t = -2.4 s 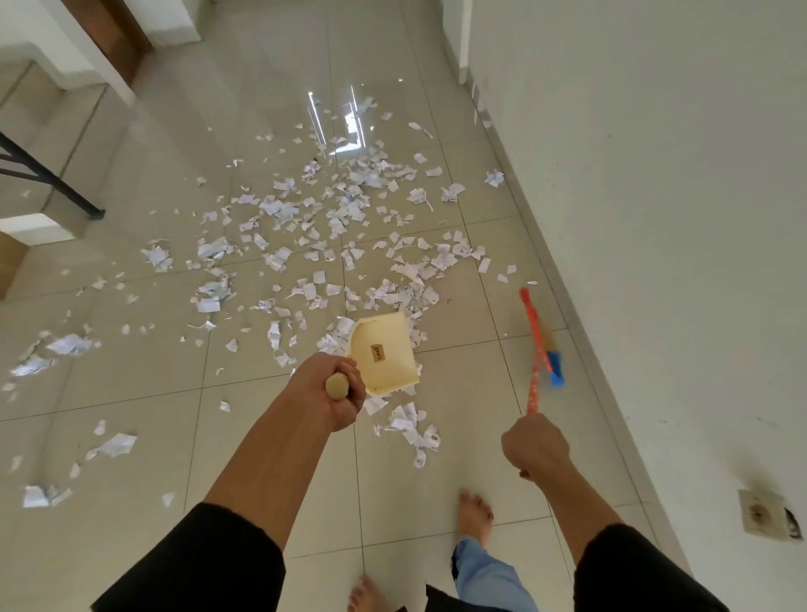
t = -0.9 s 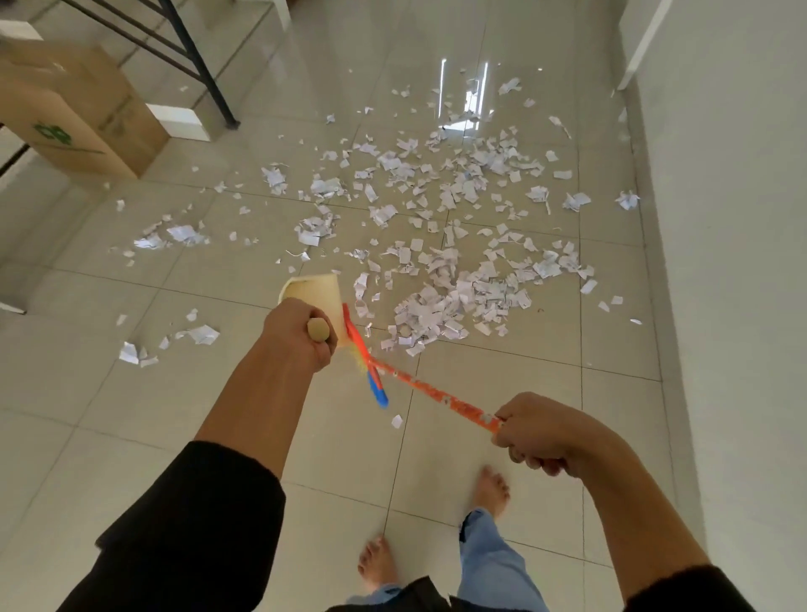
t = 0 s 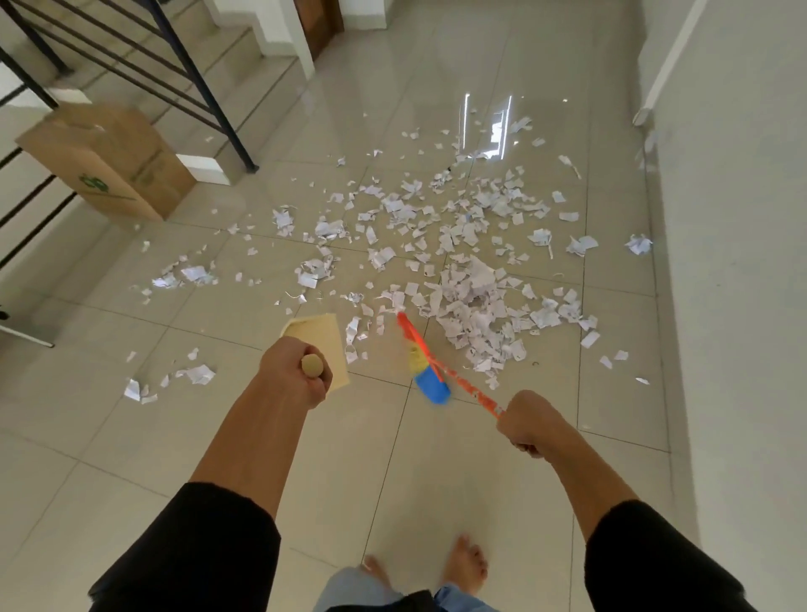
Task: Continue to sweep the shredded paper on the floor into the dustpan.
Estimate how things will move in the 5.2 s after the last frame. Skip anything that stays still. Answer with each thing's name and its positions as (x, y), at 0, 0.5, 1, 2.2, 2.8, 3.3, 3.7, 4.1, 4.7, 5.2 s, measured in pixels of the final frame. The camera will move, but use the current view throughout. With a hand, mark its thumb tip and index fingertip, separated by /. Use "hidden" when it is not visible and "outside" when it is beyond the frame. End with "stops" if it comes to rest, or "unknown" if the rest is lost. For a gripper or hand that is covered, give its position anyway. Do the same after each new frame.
cream long-handled dustpan: (318, 344) (435, 292) hidden hidden hidden hidden hidden hidden hidden hidden
orange broom with multicolored bristles: (435, 365) (566, 261) (571, 261) (549, 216) (525, 213) (491, 236) (444, 226) (444, 239) (414, 222) (404, 200)
pile of shredded white paper: (477, 309) (477, 309) (477, 309) (477, 309) (477, 309) (441, 204) (418, 206) (404, 209) (373, 207) (363, 203)
left hand: (314, 362)/(309, 343) (422, 299)/(424, 284) unknown
right hand: (512, 424)/(509, 433) (643, 378)/(635, 380) (597, 314)/(596, 315) (582, 285)/(588, 288) (569, 280)/(571, 286) (545, 276)/(546, 283) (545, 261)/(548, 271) (519, 280)/(514, 289) (480, 270)/(478, 274) (472, 254)/(468, 254)

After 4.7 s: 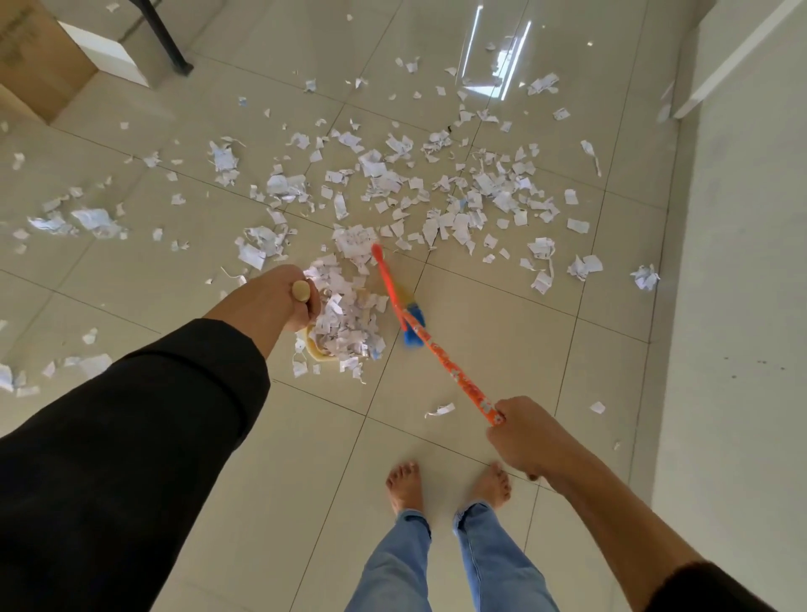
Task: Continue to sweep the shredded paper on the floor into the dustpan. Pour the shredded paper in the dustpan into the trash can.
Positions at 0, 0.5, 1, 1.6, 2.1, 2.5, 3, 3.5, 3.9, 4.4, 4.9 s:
cream long-handled dustpan: hidden hidden (283, 405) outside hidden hidden hidden hidden hidden hidden hidden
orange broom with multicolored bristles: (409, 315) (399, 296) (406, 259) (7, 549) hidden hidden hidden hidden hidden hidden hidden
pile of shredded white paper: (344, 322) (325, 336) (299, 355) outside hidden hidden hidden hidden hidden hidden hidden
right hand: (500, 434)/(496, 440) (494, 417)/(490, 425) (471, 378)/(475, 387) outside/(264, 583) outside unknown

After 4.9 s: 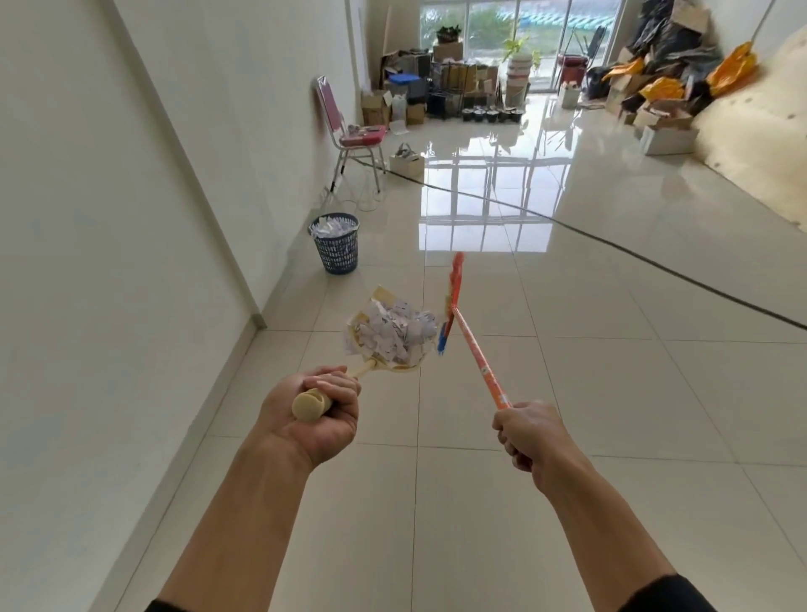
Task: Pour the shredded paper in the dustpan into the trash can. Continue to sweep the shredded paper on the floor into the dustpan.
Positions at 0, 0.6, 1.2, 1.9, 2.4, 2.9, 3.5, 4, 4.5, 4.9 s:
cream long-handled dustpan: (386, 338) (363, 187) (324, 135) (331, 148) (342, 152) (346, 139) (341, 124) (332, 121) (324, 122) (304, 137)
orange broom with multicolored bristles: (454, 310) (406, 196) (359, 145) (356, 126) (364, 122) (367, 124) (368, 126) (364, 120) (360, 114) (335, 112)
pile of shredded white paper: (393, 332) (367, 262) (329, 214) (331, 226) stops
left hand: (348, 374)/(344, 367) (342, 202)/(336, 201) (314, 151)/(311, 146) (332, 177)/(335, 174) (351, 185)/(349, 191) (350, 170)/(347, 172) (345, 156)/(342, 158) (336, 151)/(335, 155) (331, 153)/(330, 159) (312, 169)/(315, 168)
right hand: (501, 429)/(495, 426) (436, 253)/(431, 254) (390, 181)/(387, 183) (393, 152)/(390, 154) (406, 144)/(402, 145) (405, 147)/(402, 148) (407, 146)/(405, 150) (413, 129)/(410, 133) (407, 125)/(404, 130) (384, 137)/(381, 140)

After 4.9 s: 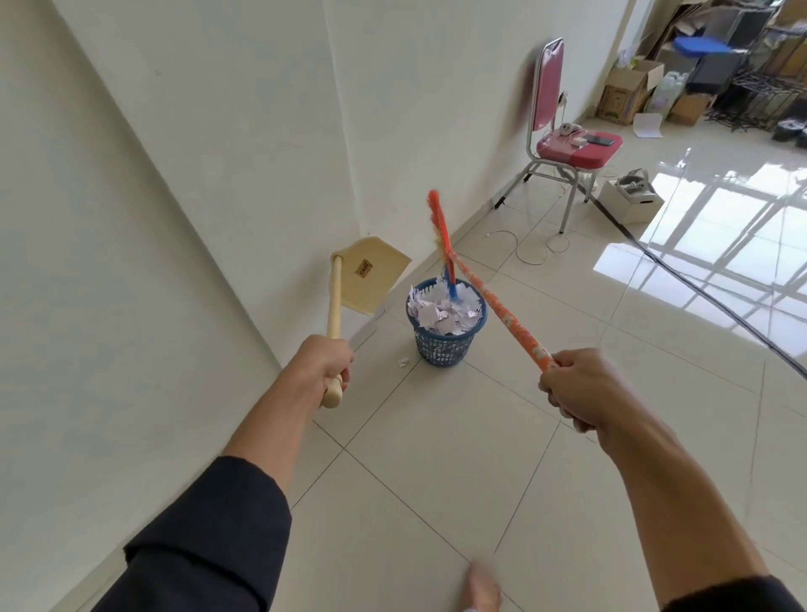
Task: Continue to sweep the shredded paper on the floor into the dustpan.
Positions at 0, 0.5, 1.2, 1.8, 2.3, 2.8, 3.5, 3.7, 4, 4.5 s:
cream long-handled dustpan: (364, 274) (299, 393) (353, 401) (325, 418) hidden hidden hidden (302, 430) (345, 312) (489, 218)
orange broom with multicolored bristles: (451, 255) (348, 320) (393, 330) (380, 363) (356, 408) (328, 442) (310, 394) (330, 342) (413, 232) (547, 211)
left hand: (342, 362)/(350, 364) (289, 437)/(286, 431) (327, 415)/(322, 410) (286, 410)/(286, 400) unknown
right hand: (553, 386)/(540, 390) (457, 416)/(449, 421) (443, 361)/(444, 364) (475, 363)/(471, 367) (429, 466)/(430, 465) (409, 531)/(406, 535) (408, 496)/(401, 499) (423, 442)/(420, 440) (500, 351)/(498, 348) (593, 294)/(586, 291)

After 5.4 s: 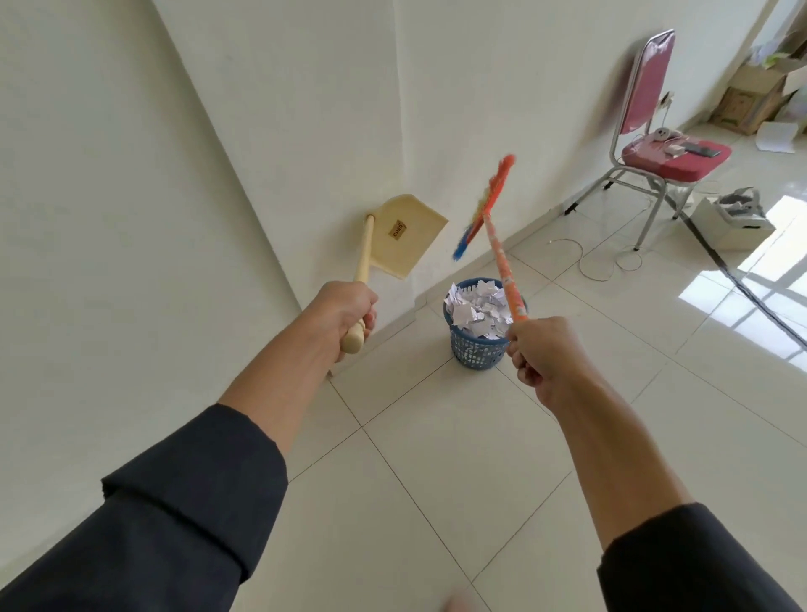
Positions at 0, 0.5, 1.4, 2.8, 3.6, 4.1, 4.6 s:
cream long-handled dustpan: (400, 236) outside hidden hidden hidden hidden hidden
orange broom with multicolored bristles: (487, 215) (50, 577) hidden hidden hidden hidden hidden
left hand: (370, 302)/(375, 305) outside unknown
right hand: (516, 339)/(508, 334) outside unknown

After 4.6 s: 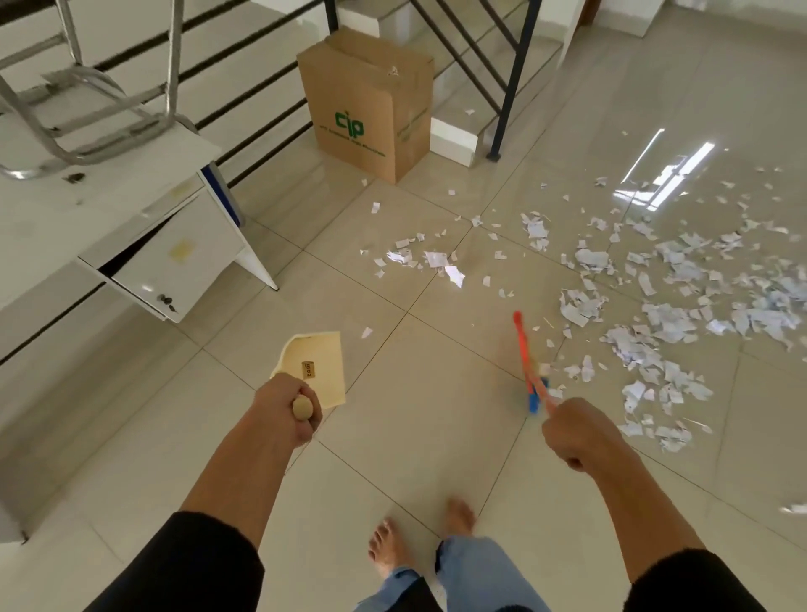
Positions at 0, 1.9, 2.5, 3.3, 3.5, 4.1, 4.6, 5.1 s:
cream long-handled dustpan: (313, 370) (323, 114) (308, 94) (341, 106) (326, 118) (356, 110) (397, 92) (418, 69)
orange broom with multicolored bristles: (532, 372) (437, 118) (360, 80) (367, 87) (384, 129) (396, 105) (489, 86) (486, 86)
left hand: (301, 390)/(302, 376) (318, 120)/(320, 111) (309, 112)/(309, 107) (326, 115)/(325, 106) (321, 124)/(323, 117) (339, 110)/(341, 100) (385, 89)/(387, 81) (403, 70)/(406, 66)
right hand: (570, 429)/(560, 428) (463, 147)/(463, 145) (371, 96)/(368, 98) (412, 129)/(410, 137) (429, 162)/(424, 162) (451, 148)/(448, 156) (521, 116)/(523, 112) (496, 116)/(493, 111)

